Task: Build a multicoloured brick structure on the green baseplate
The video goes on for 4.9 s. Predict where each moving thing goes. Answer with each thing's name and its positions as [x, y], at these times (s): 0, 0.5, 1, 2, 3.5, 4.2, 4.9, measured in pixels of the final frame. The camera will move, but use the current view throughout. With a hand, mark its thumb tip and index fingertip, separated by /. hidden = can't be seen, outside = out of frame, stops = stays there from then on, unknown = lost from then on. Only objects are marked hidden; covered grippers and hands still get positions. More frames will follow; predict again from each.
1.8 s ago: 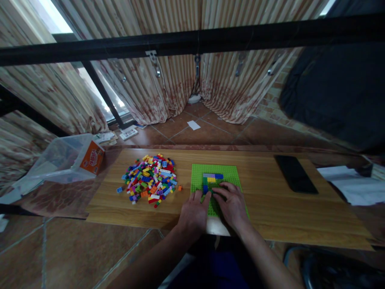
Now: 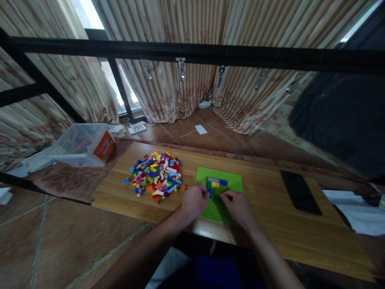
left hand: [206, 194]/[207, 195] [208, 192]/[207, 194] [208, 192]/[207, 195] [152, 176]/[149, 169] [209, 204]/[211, 195] [222, 216]/[223, 196] [225, 216]/[224, 198]
right hand: [221, 193]/[219, 198] [222, 194]/[219, 199] [221, 195]/[219, 199] [224, 198]/[222, 199] [224, 200]/[220, 197] [234, 199]/[230, 198] [231, 197]/[227, 201]

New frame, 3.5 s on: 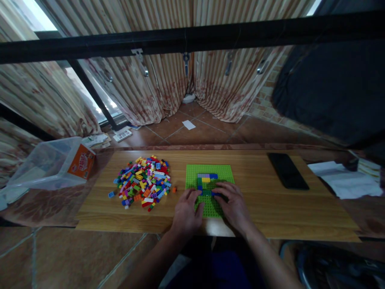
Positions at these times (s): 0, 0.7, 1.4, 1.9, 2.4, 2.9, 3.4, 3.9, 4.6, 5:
left hand: [201, 203]/[202, 193] [216, 211]/[214, 191] [219, 211]/[216, 193] [220, 209]/[217, 193] [211, 187]/[213, 193] [214, 191]/[216, 194] [215, 193]/[215, 194] [179, 207]/[183, 198] [150, 207]/[146, 199] [155, 198]/[152, 193]
right hand: [216, 195]/[212, 192] [225, 193]/[222, 192] [222, 191]/[219, 195] [223, 189]/[219, 191] [223, 192]/[221, 194] [223, 193]/[221, 196] [222, 193]/[221, 197] [215, 198]/[214, 192] [209, 204]/[208, 198] [209, 204]/[209, 199]

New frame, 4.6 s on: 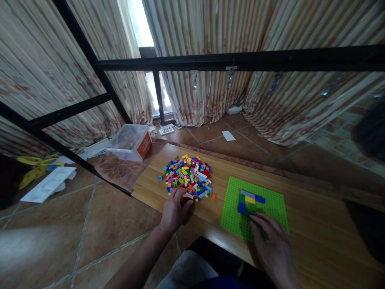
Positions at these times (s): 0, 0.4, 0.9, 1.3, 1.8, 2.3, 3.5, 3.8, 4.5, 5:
yellow brick: hidden hidden hidden hidden hidden hidden [268, 221] [272, 211] [264, 210] [264, 210]
left hand: [190, 201]/[189, 192] [197, 194]/[196, 189] [185, 175]/[187, 170] [183, 174]/[188, 175] [180, 178]/[187, 178] [180, 177]/[186, 169] [268, 230]/[275, 222] [261, 216]/[266, 204] [257, 216]/[263, 207] [258, 217]/[266, 209]
right hand: [253, 224]/[251, 217] [253, 224]/[250, 219] [259, 227]/[254, 221] [264, 226]/[258, 220] [265, 226]/[258, 219] [264, 225]/[257, 219] [276, 224]/[270, 219] [273, 210]/[271, 206] [269, 206]/[262, 206] [270, 207]/[263, 205]

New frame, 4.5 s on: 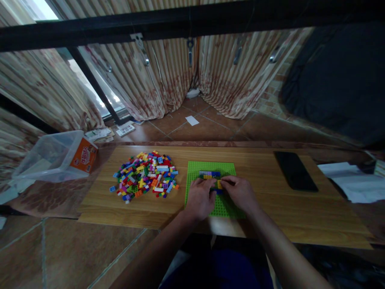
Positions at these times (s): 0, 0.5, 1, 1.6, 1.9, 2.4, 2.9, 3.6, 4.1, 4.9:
left hand: [214, 193]/[218, 182] [215, 194]/[220, 183] [211, 191]/[221, 183] [212, 192]/[223, 180] [215, 191]/[227, 179] [214, 191]/[224, 181] [212, 198]/[222, 189] [214, 196]/[221, 191] [207, 184]/[211, 184] [217, 187]/[213, 184]

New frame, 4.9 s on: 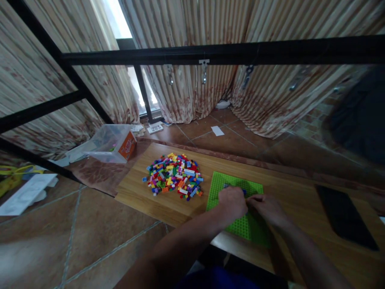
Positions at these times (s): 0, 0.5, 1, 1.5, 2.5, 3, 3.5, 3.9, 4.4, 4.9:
small light blue brick: hidden hidden hidden hidden [186, 165] [188, 165] [181, 175] [179, 183] [182, 184] hidden
left hand: [242, 204]/[238, 200] [218, 193]/[216, 188] [182, 185]/[183, 181] [182, 194]/[185, 190] [174, 196]/[178, 188] [173, 197]/[178, 189] [174, 186]/[176, 179] [181, 185]/[184, 181] [179, 184]/[182, 181] [180, 181]/[185, 177]
right hand: [247, 200]/[246, 207] [251, 201]/[249, 203] [262, 208]/[259, 209] [209, 206]/[208, 201] [190, 181]/[189, 178] [188, 167]/[187, 162] [185, 178]/[184, 171] [181, 185]/[181, 180] [184, 182]/[184, 179] [184, 180]/[182, 176]

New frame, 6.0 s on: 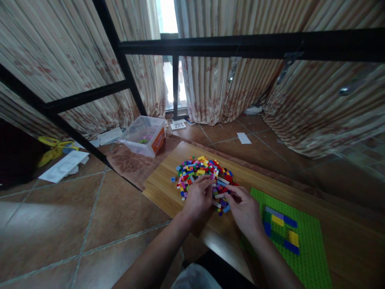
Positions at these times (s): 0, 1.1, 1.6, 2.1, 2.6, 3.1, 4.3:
small light blue brick: hidden [224, 206] [226, 211] [240, 219] [313, 231] [300, 226] [299, 227]
small dark green brick: hidden [226, 203] [232, 214] [233, 213] stops
left hand: [210, 187]/[218, 184] [230, 214]/[230, 209] [229, 217]/[227, 208] [238, 223]/[244, 219] [266, 234]/[273, 226] [259, 230]/[268, 228] [261, 231]/[270, 230]
right hand: [226, 193]/[224, 187] [224, 205]/[223, 198] [238, 212]/[231, 204] [243, 218]/[239, 210] [308, 228]/[304, 225] [300, 224]/[296, 223] [303, 225]/[297, 224]

